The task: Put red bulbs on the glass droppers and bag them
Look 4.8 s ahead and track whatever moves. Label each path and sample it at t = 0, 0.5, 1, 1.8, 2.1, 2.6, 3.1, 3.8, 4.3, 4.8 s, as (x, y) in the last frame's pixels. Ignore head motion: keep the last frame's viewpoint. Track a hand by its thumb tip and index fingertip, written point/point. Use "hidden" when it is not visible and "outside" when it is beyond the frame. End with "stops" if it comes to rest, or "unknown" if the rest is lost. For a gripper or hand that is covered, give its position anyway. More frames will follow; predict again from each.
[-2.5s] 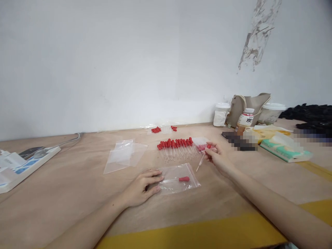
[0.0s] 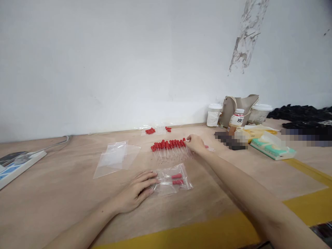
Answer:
glass dropper with red bulb: (187, 145) (189, 144) (193, 162) (173, 174) (169, 176) (169, 176) (169, 176) (169, 176) hidden hidden
glass dropper with red bulb: hidden hidden hidden hidden hidden (187, 146) (188, 151) (190, 161) (181, 169) (170, 176)
right hand: (186, 141)/(187, 140) (186, 136)/(185, 136) (197, 152)/(198, 152) (181, 173)/(179, 175) (188, 163)/(186, 162) (185, 142)/(187, 141) unknown

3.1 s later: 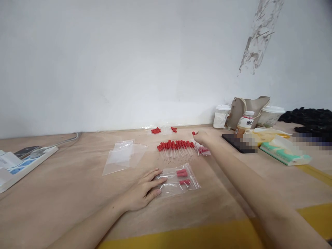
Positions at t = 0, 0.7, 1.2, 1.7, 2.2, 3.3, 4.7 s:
glass dropper with red bulb: (195, 152) (198, 162) (188, 169) (177, 176) (176, 176) (176, 176) hidden
glass dropper with red bulb: hidden hidden hidden hidden (187, 150) (203, 162) (177, 176)

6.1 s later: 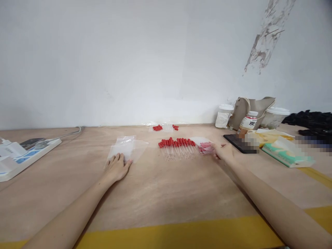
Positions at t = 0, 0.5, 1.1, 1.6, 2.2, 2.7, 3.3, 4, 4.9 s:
clear zip bag: (132, 151) (135, 151) (137, 149) (152, 153) (170, 174) (172, 173) stops
glass dropper with red bulb: hidden hidden hidden hidden (195, 148) (197, 152) (197, 158) (178, 170) (173, 177)
left hand: (131, 160)/(123, 155) (128, 158)/(128, 161) (131, 158)/(128, 164) (137, 161)/(140, 162) (160, 195)/(167, 180) (162, 197)/(170, 180) (157, 181)/(164, 169) (159, 184)/(164, 171) (158, 182)/(165, 176)
right hand: (212, 143)/(217, 144) (196, 150)/(198, 152) (198, 155)/(200, 156) (197, 151)/(198, 153) (196, 148)/(196, 149) (195, 148)/(194, 148) (194, 154)/(201, 148) (188, 170)/(185, 166) (197, 147)/(198, 149)

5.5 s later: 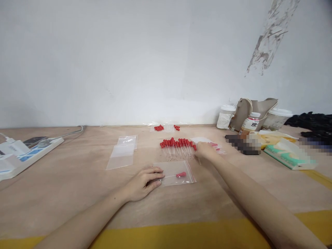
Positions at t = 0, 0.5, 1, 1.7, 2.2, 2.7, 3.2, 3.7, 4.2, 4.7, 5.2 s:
glass dropper with red bulb: (199, 156) (202, 158) (194, 159) (187, 165) (176, 174) (176, 176) (176, 176) (176, 176) (176, 176) hidden hidden
glass dropper with red bulb: hidden (195, 148) (195, 148) (195, 148) (195, 148) (196, 149) (198, 145) (197, 159) (184, 167) (176, 171) (174, 171)
left hand: (160, 182)/(168, 176) (159, 181)/(168, 177) (159, 181)/(168, 177) (160, 182)/(167, 172) (161, 182)/(167, 172) (160, 181)/(167, 175) (160, 181)/(167, 175) (160, 181)/(167, 173) (161, 182)/(166, 169) (161, 181)/(167, 170) (160, 182)/(170, 176)
right hand: (200, 156)/(198, 152) (199, 158)/(197, 148) (193, 154)/(201, 150) (192, 163)/(196, 161) (185, 174)/(186, 174) (197, 149)/(196, 147) (196, 147)/(197, 141) (195, 157)/(202, 150) (188, 169)/(189, 166) (187, 168)/(184, 165) (190, 145)/(190, 144)

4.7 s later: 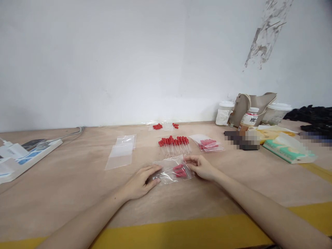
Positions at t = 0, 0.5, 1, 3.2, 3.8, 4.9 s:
glass dropper with red bulb: hidden (189, 145) (188, 145) (173, 171) (173, 171) hidden
glass dropper with red bulb: hidden hidden hidden hidden (195, 156) (175, 166)
right hand: (185, 165)/(182, 163) (188, 143)/(189, 141) (186, 142)/(186, 142) unknown

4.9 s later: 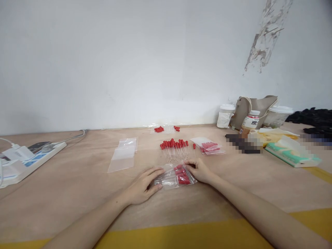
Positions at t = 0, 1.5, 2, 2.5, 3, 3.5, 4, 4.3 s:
clear zip bag: (176, 175) (149, 153) stops
clear zip bag: (121, 160) (124, 153) (169, 164) (176, 179) (176, 180) (173, 179) stops
glass dropper with red bulb: (195, 150) (195, 150) (195, 150) (194, 150) (196, 151) (198, 152) (198, 161) (195, 162)
left hand: (161, 186)/(167, 171) (125, 165)/(123, 165) (150, 173)/(158, 162) (164, 199)/(173, 182) (164, 199)/(172, 183) (161, 189)/(168, 180) (161, 188)/(167, 175) (161, 188)/(167, 174)
right hand: (184, 166)/(182, 169) (155, 159)/(155, 152) (195, 147)/(195, 147) (197, 150)/(193, 146) (197, 150)/(198, 151) (196, 147)/(197, 145) (197, 155)/(202, 149) (196, 156)/(201, 153)

